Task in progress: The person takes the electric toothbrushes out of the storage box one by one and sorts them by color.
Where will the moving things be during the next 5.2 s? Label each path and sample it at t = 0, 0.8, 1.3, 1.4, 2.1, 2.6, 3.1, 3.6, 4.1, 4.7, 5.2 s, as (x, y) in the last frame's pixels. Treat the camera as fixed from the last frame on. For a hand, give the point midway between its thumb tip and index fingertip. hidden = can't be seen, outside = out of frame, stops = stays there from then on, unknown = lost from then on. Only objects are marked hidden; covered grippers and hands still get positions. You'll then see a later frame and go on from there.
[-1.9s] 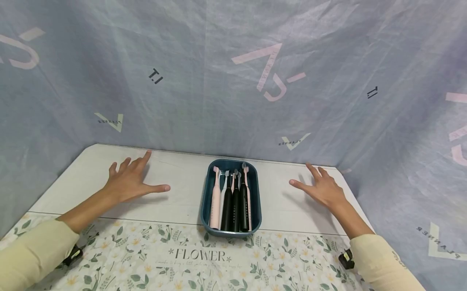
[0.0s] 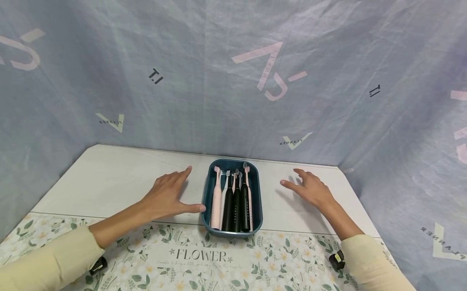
left hand: (197, 187) (206, 192) (211, 194) (212, 195) (219, 199) stops
right hand: (290, 175) (285, 176) (282, 176) (282, 176) (279, 177) (277, 177) (276, 177) (271, 176) (264, 176) (258, 177) (249, 182)

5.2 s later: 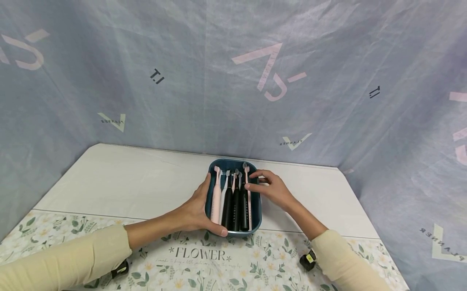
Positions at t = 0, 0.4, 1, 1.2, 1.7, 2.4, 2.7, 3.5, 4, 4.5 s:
black electric toothbrush: (244, 202) (244, 202) (244, 202) (245, 202) (244, 201) (245, 196) (245, 192) (247, 181) (250, 177) (254, 173)
right hand: (249, 182) (243, 188) (242, 190) (243, 190) (242, 191) (243, 185) (243, 180) (246, 169) (248, 165) (256, 160)

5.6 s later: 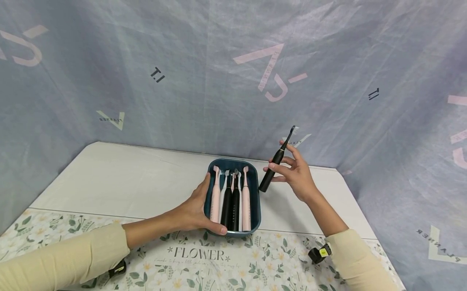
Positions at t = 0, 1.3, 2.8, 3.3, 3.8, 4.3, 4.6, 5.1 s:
black electric toothbrush: (274, 164) (287, 162) (299, 158) stops
right hand: (277, 152) (289, 152) (297, 152) (298, 152) (296, 155) (294, 160) (293, 164) (293, 164)

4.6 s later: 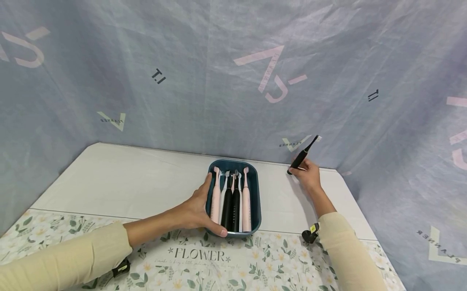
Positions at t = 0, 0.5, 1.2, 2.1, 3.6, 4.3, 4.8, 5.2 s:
right hand: (293, 165) (293, 165) (297, 166) (297, 172) (274, 177) (263, 177) (258, 173) (254, 172)

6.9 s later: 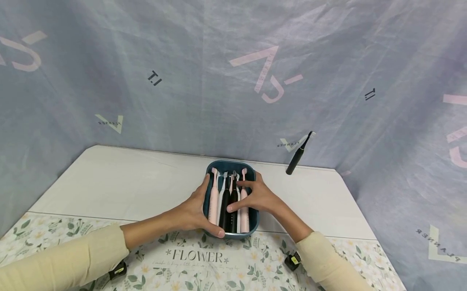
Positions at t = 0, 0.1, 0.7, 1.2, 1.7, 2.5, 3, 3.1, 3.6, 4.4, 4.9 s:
black electric toothbrush with gold ring: (233, 205) (234, 206) (237, 204) (240, 201) (242, 199) (248, 190) (253, 181) (253, 181) (256, 176) (263, 168) (266, 166)
right hand: (233, 195) (233, 196) (234, 197) (236, 196) (239, 196) (246, 184) (252, 177) (251, 177) (255, 171) (262, 164) (266, 161)

